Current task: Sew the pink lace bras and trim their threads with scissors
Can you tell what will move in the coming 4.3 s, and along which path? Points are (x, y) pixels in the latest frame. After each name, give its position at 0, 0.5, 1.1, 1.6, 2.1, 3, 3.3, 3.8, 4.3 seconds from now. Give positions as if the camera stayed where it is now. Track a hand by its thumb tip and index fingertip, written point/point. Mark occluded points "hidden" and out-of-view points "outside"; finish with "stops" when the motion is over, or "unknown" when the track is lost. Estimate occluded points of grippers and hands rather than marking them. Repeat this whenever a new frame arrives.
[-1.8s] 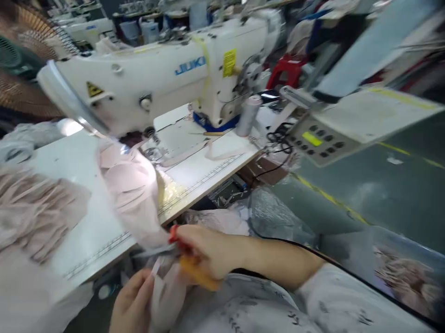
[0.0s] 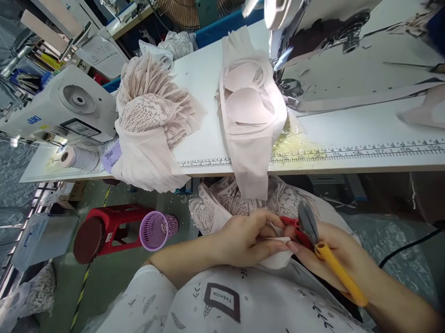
orange and red handled scissors: (316, 242) (296, 234) (277, 227) (300, 229) (340, 248) (379, 202) (366, 229) (360, 244) (355, 244)
pink lace bra: (275, 252) (280, 230) (261, 236) (253, 229) (267, 235) (304, 241) (296, 238) (292, 236) (292, 236)
left hand: (284, 246)/(282, 230) (237, 218)/(238, 220) (250, 226)/(249, 228) (223, 209)/(227, 211) (254, 215)/(247, 209) (322, 218)/(302, 224) (321, 215)/(299, 221) (321, 215)/(292, 215) (331, 220)/(292, 215)

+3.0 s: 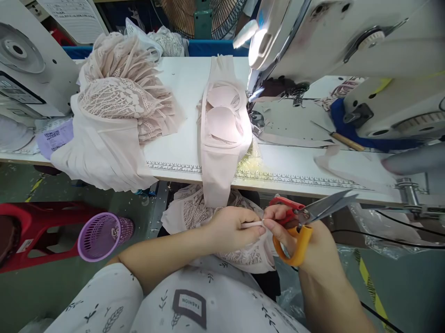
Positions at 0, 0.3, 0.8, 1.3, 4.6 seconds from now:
orange and red handled scissors: (300, 220) (290, 239) (285, 251) (282, 251) hidden
pink lace bra: (250, 250) (245, 247) (242, 245) (242, 245) hidden
left hand: (265, 230)/(251, 234) (264, 228)/(249, 232) (264, 227)/(244, 226) (270, 232)/(244, 226) unknown
right hand: (266, 218)/(279, 224) (284, 251)/(274, 246) (275, 264)/(286, 266) (272, 253)/(286, 267) unknown

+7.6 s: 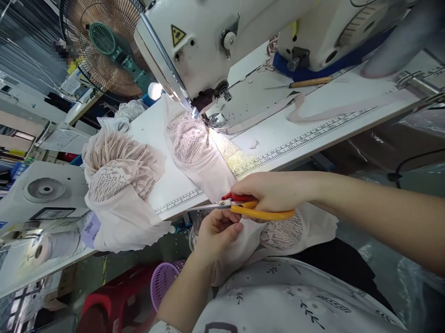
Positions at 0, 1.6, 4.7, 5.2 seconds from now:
orange and red handled scissors: (242, 206) hidden (271, 248) (296, 247)
pink lace bra: (247, 239) (247, 243) (246, 263) (235, 262)
left hand: (243, 225)/(234, 224) (242, 229)/(248, 235) (229, 252)/(229, 249) (205, 252)/(208, 253)

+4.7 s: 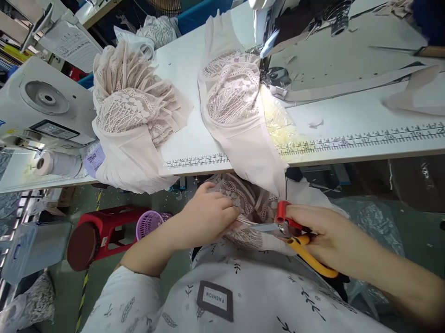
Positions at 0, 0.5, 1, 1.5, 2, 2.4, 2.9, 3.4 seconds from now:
orange and red handled scissors: (289, 231) (317, 239) (347, 247) (369, 202) (349, 225) (342, 237) (340, 235) (339, 236)
pink lace bra: (254, 236) (246, 233) (277, 238) (297, 249) (285, 240) (280, 239) stops
left hand: (240, 221)/(236, 219) (216, 214)/(217, 215) (276, 216)/(278, 195) (314, 220)/(310, 201) (308, 215)/(292, 220) (305, 213)/(281, 215) (312, 215)/(283, 217) (316, 212)/(287, 213)

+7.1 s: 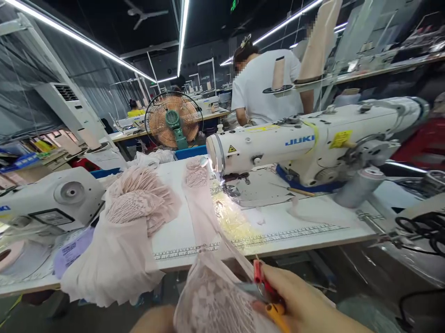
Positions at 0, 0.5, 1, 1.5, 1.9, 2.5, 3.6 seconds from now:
orange and red handled scissors: (266, 296) (264, 289) (262, 283) (260, 277) (249, 275) (240, 275) outside
pink lace bra: (212, 296) outside outside (270, 314) (262, 315) (258, 321) (243, 321)
left hand: (187, 319)/(192, 294) outside outside/(223, 322) (249, 311)/(244, 305) (249, 300)/(237, 305) (244, 307)/(234, 307) (246, 299)/(240, 310)

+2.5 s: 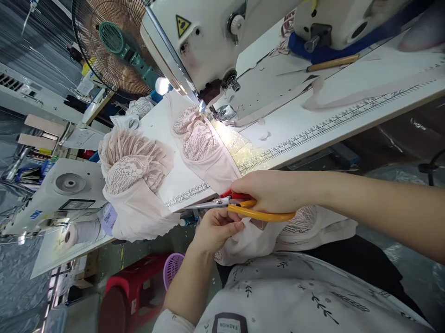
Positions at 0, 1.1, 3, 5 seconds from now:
orange and red handled scissors: (236, 203) (294, 240) hidden (309, 226)
pink lace bra: (254, 239) (248, 241) (261, 254) (267, 253)
left hand: (245, 226)/(239, 225) (243, 222)/(243, 226) (248, 242)/(250, 244) (245, 231)/(229, 202)
right hand: (244, 212)/(251, 207) (284, 256)/(312, 254) unknown

